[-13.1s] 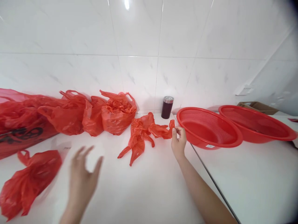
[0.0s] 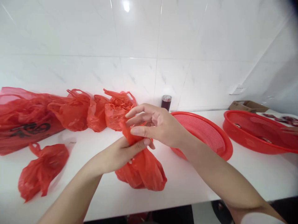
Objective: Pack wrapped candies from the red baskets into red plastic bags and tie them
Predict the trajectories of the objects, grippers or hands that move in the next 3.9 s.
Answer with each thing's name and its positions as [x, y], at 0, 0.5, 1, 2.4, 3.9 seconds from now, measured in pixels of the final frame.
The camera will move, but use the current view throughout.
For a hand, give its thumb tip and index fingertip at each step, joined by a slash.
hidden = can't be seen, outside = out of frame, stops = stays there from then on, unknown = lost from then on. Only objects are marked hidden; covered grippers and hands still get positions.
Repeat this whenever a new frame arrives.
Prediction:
red plastic bag: [141, 165] [133, 159] [133, 161] [138, 171] [141, 173]
left hand: [148, 143]/[149, 147] [135, 131]/[136, 146] [130, 128]/[135, 138] [119, 161]/[123, 164] [123, 165]/[125, 168]
right hand: [132, 130]/[128, 119] [144, 135]/[142, 131] [145, 136]/[140, 138] [150, 157]/[153, 159] [153, 163]/[157, 164]

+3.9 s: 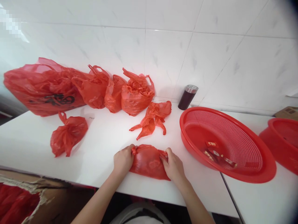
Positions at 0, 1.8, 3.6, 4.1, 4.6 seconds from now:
red plastic bag: [149, 162] [35, 132] stops
red plastic bag: [155, 116] [154, 115] [182, 176] [185, 191] [178, 189]
handful of wrapped candies: [218, 157] [218, 157] [201, 150] [199, 146] [173, 166]
left hand: [133, 149]/[135, 152] [97, 115]/[97, 112] [147, 161]/[152, 143] [153, 169]/[157, 150] [156, 172]/[161, 142]
right hand: [163, 156]/[167, 158] [156, 117]/[156, 113] [200, 158]/[195, 145] [202, 150]/[201, 149] [181, 169]/[176, 163]

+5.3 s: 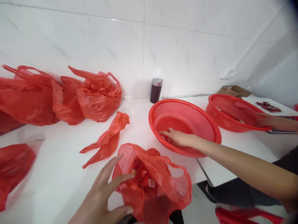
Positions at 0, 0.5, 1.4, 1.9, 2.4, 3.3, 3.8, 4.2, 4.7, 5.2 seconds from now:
red plastic bag: [151, 185] [151, 182] [144, 191] [111, 190] [103, 188] [81, 171] [110, 165] [117, 158] [126, 166] [130, 163]
a few red wrapped candies: [168, 139] [168, 121] [145, 178] hidden hidden hidden hidden hidden hidden hidden
left hand: [129, 205]/[132, 180] [118, 196]/[119, 206] [110, 210]/[113, 214] unknown
right hand: [169, 144]/[160, 135] [166, 126]/[162, 123] [151, 171]/[139, 174] [187, 172]/[184, 166] [178, 134]/[188, 126] [104, 180]/[86, 191] [110, 139]/[105, 136] [143, 136]/[146, 145] [133, 153]/[137, 149] [136, 151]/[137, 149]

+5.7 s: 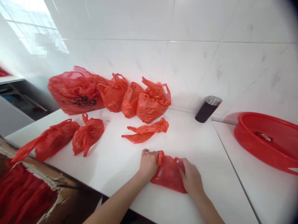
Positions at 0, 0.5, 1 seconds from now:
left hand: [158, 156]/[160, 160] [150, 152]/[147, 163] [172, 167]/[172, 161]
right hand: [178, 165]/[179, 167] [184, 161]/[191, 169] [188, 160]/[192, 164]

